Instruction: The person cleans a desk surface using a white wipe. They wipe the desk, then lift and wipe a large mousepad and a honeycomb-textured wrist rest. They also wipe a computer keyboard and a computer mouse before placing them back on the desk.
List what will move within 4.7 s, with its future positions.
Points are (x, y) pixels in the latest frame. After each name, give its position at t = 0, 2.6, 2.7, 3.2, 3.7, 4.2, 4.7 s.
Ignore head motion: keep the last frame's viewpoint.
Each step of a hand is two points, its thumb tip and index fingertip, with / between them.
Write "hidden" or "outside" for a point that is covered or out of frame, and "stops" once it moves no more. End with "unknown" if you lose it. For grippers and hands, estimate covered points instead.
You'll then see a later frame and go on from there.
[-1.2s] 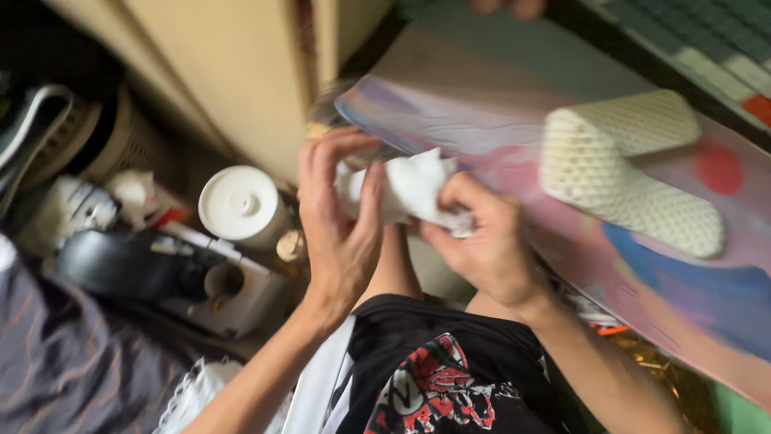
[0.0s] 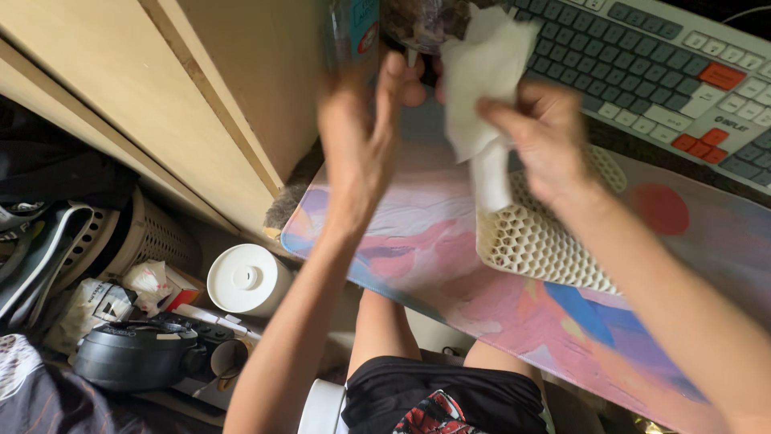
white wipe: (484, 90) (313, 254) (334, 213) (443, 170) (542, 135) (659, 169) (700, 329)
long honeycomb wrist rest: (530, 235) (530, 235) (530, 235) (530, 235) (548, 104) (574, 71) (580, 100)
left hand: (392, 59)/(389, 63) (362, 5)/(356, 6) (363, 12)/(355, 7) (441, 120)/(433, 78) (482, 85)/(476, 69) outside outside
right hand: (480, 111)/(484, 101) (360, 210)/(339, 201) (368, 204)/(353, 192) (458, 141)/(441, 129) (565, 184)/(548, 162) (641, 186)/(629, 158) (709, 365)/(687, 322)

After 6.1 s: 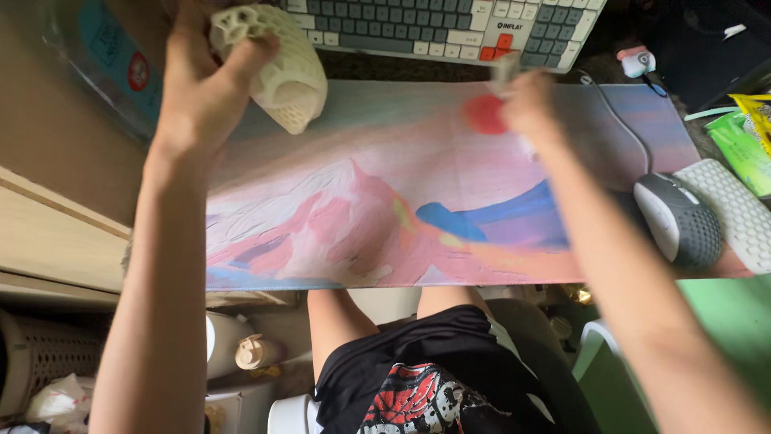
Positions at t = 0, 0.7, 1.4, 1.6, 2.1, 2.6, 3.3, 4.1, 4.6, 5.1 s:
white wipe: (506, 77) (413, 95) (293, 170) (336, 155) (293, 192) (348, 241) (665, 228) (594, 119) (566, 119) (644, 123)
long honeycomb wrist rest: (275, 60) (314, 73) (334, 7) outside outside (405, 35) (400, 172) stops
gray and white computer mouse: (678, 219) (678, 219) (678, 219) (678, 219) (678, 219) (678, 219) (661, 220) outside (538, 72) (527, 93)
left hand: (264, 46)/(241, 10) (305, 37)/(280, 13) outside outside outside (389, 27)/(400, 27) (690, 287)/(627, 170) (540, 68)/outside (515, 116)/(514, 54) (579, 69)/(587, 68)
right hand: (503, 96)/(496, 78) (421, 125)/(410, 108) (312, 208)/(306, 204) (379, 196)/(370, 188) (360, 197)/(349, 178) (388, 276)/(358, 239) (680, 243)/(671, 219) (593, 135)/(593, 121) (594, 153)/(580, 148) (654, 121)/(654, 105)

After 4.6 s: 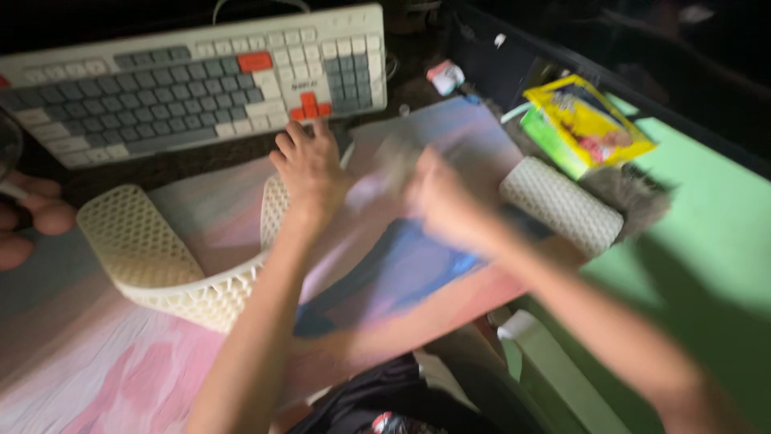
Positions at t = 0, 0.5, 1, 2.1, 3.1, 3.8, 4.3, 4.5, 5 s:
white wipe: (392, 166) (463, 146) (435, 143) (377, 262) (565, 226) (622, 262) (497, 149) (615, 243) (635, 243)
short honeycomb wrist rest: (563, 205) (563, 205) (563, 205) (567, 219) (419, 118) (400, 146) (423, 157) (422, 166) (413, 138)
gray and white computer mouse: (331, 142) (321, 174) stops
left hand: (343, 177)/(315, 120) (392, 109)/(400, 105) (383, 98)/(398, 88) (549, 207)/(501, 163) (394, 92)/(377, 92) (381, 131)/(367, 124) (402, 158)/(376, 145) (399, 163)/(370, 149) (384, 123)/(361, 111)
right hand: (428, 190)/(414, 189) (470, 143)/(465, 127) (447, 156)/(427, 151) (406, 297)/(387, 275) (592, 252)/(573, 224) (632, 285)/(622, 271) (503, 173)/(506, 169) (630, 270)/(619, 266) (660, 272)/(640, 254)

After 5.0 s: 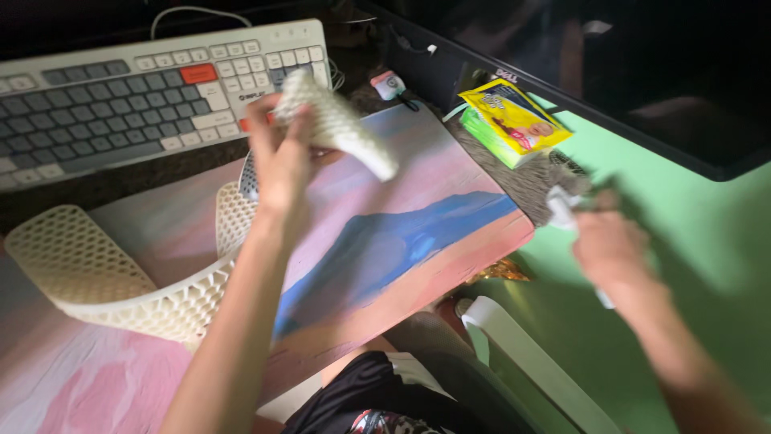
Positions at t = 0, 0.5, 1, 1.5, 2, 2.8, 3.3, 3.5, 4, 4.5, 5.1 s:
white wipe: (564, 211) (570, 199) (568, 198) (615, 200) (493, 185) hidden hidden hidden hidden hidden hidden
long honeycomb wrist rest: (151, 311) (151, 311) (151, 311) (151, 311) (151, 311) (151, 311) (125, 317) (131, 323) (88, 334) (68, 341) outside
short honeycomb wrist rest: (335, 121) (488, 168) (510, 184) (527, 165) (446, 171) hidden hidden hidden hidden hidden hidden
large pastel mousepad: (265, 289) (265, 289) (265, 289) (231, 285) (188, 319) (196, 316) (199, 306) stops
gray and white computer mouse: (249, 176) (249, 176) (249, 176) (249, 176) (249, 176) (249, 176) (240, 170) (254, 167) (368, 102) (347, 92) (358, 89)
left hand: (309, 109)/(286, 99) (468, 142)/(459, 127) (490, 281)/(462, 175) (410, 169)/(403, 192) (231, 199)/(250, 242) (401, 242)/(366, 195) (242, 235)/(212, 194) (243, 243)/(224, 207) (233, 256)/(203, 248) (221, 282)/(187, 267) outside
right hand: (586, 236)/(569, 221) (574, 202)/(567, 179) (573, 199)/(559, 184) (614, 193)/(573, 180) (493, 190)/(491, 172) (427, 61)/(416, 89) (218, 145)/(255, 99) (213, 188)/(250, 128) (364, 121)/(364, 52) (347, 113)/(343, 54) (275, 175)/(260, 163)

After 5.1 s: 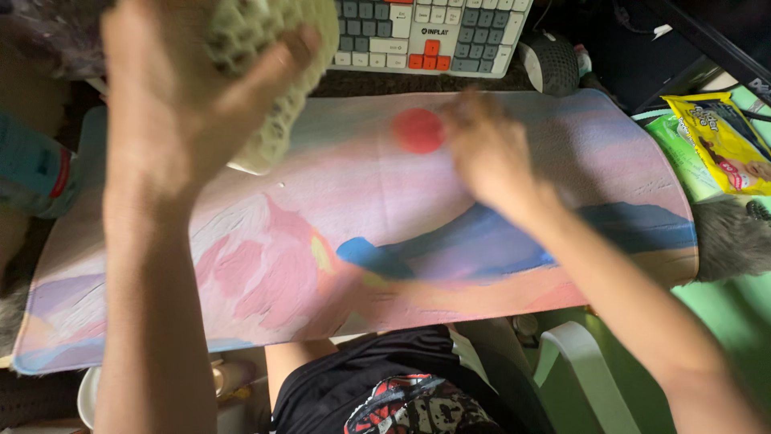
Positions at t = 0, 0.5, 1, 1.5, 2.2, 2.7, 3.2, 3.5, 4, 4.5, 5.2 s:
long honeycomb wrist rest: (267, 66) (166, 56) (136, 88) (59, 100) (82, 155) (119, 87) hidden (432, 224) (399, 253) stops
large pastel mousepad: (367, 217) (367, 217) (365, 216) (378, 217) (373, 181) (410, 174) (408, 154) (313, 150) (401, 155) (405, 150) (388, 170)
clear jar with googly eyes and pink feet: (54, 34) (54, 34) (54, 34) (54, 34) (54, 34) (54, 34) (54, 34) (54, 34) (54, 34) (54, 34) outside
left hand: (292, 45)/(267, 23) outside outside outside outside/(59, 66) outside unknown
right hand: (455, 129)/(446, 112) (380, 55)/(371, 54) (386, 345)/(338, 235) (406, 273)/(349, 252) (402, 122)/(361, 110) (382, 124)/(373, 104) (369, 117)/(357, 95) (417, 126)/(408, 102) (390, 124)/(378, 101) (325, 135)/(332, 99) (313, 158)/(336, 142)

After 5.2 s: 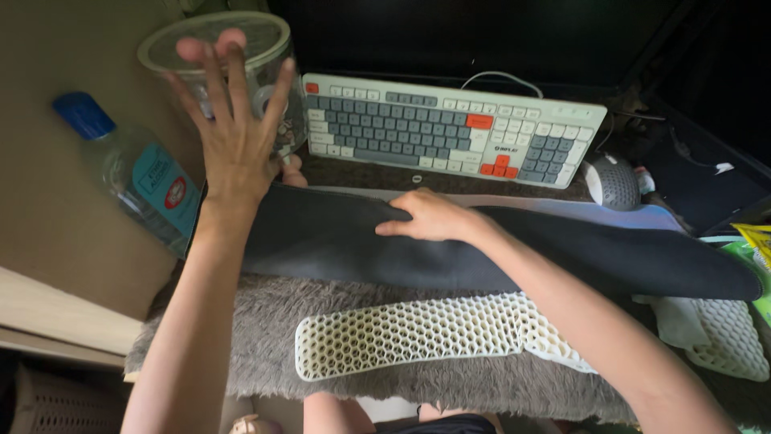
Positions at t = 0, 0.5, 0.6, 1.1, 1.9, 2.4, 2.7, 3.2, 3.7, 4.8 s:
large pastel mousepad: (440, 251) (435, 254) (437, 256) (437, 251) (438, 261) (446, 259) (449, 259) (442, 236) (451, 225) (411, 270)
clear jar with googly eyes and pink feet: (229, 96) (218, 80) (218, 84) (243, 90) (242, 93) (246, 96) (254, 117) stops
alcohol bottle with blue cap: (145, 183) (145, 183) (145, 183) (145, 183) (145, 183) (145, 183) (124, 187) (162, 201) (178, 221) (153, 208)
left hand: (285, 165)/(284, 70) (286, 143)/(267, 57) (283, 143)/(267, 56) (260, 149)/(255, 57) (279, 145)/(280, 62) (290, 145)/(291, 60) (202, 137)/(159, 90) (89, 145)/(53, 97) (118, 168)/(81, 134) (267, 224)/(255, 192)
right hand: (378, 233)/(398, 222) (384, 233)/(424, 217) (389, 238)/(408, 227) (404, 208)/(381, 208) (415, 246)/(387, 264) (412, 249)/(382, 265) (413, 244)/(384, 259) (432, 182)/(408, 189) (455, 177)/(437, 186) (481, 250)/(437, 217)

